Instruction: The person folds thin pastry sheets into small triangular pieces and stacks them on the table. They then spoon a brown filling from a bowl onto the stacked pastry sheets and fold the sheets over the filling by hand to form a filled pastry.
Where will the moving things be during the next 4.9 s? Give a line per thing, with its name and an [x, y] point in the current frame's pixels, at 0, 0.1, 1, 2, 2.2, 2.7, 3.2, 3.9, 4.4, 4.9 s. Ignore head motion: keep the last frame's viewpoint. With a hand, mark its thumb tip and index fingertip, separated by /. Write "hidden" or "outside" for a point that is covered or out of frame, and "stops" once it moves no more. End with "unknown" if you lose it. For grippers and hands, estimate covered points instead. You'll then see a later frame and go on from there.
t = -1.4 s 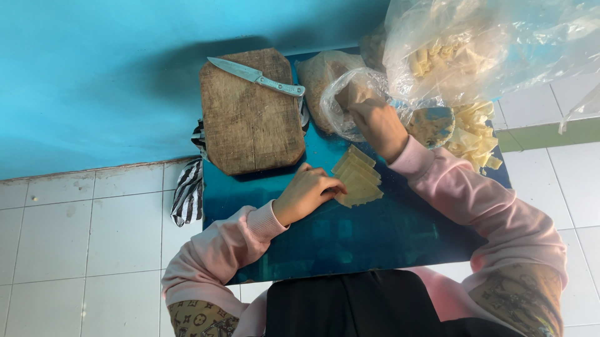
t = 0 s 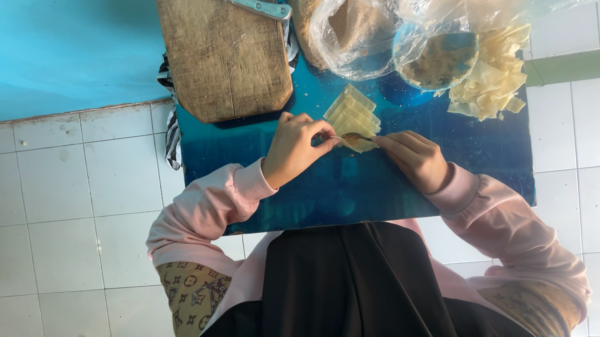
small metal spoon: [363, 138] [363, 138] [373, 136] [364, 36] [377, 71] [366, 131] [366, 133] [358, 86] [352, 48] [352, 48]
left hand: [339, 143]/[331, 139] [339, 144]/[331, 139] [335, 144]/[330, 141] [329, 148]/[327, 142] [331, 146]/[328, 142] [334, 144]/[328, 140] [333, 145]/[330, 141] [335, 142]/[334, 138] [343, 138]/[341, 134] [355, 140]/[355, 136]
right hand: [386, 149]/[377, 138] [387, 151]/[378, 138] [390, 140]/[384, 131] [372, 42]/[368, 32] [394, 79]/[389, 70] [387, 135]/[380, 127] [385, 138]/[378, 130] [398, 80]/[394, 73] [365, 96]/[364, 84] [390, 145]/[382, 135]

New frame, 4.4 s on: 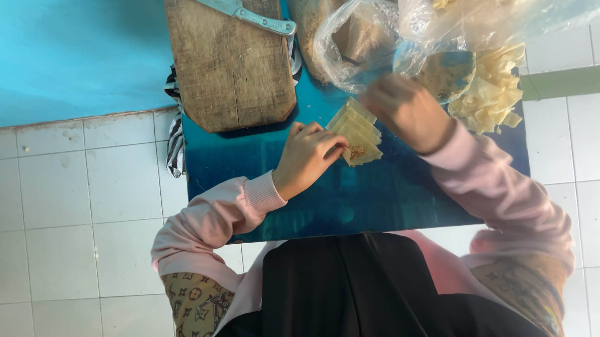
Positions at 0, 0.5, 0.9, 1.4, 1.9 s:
left hand: [344, 150]/[342, 146] [357, 153]/[357, 148] [356, 164]/[355, 157] [352, 169]/[355, 161] [353, 172]/[355, 164]
right hand: [366, 109]/[366, 97] [391, 157]/[383, 148] [385, 160]/[379, 152] [373, 161]/[371, 151] [379, 166]/[373, 158]

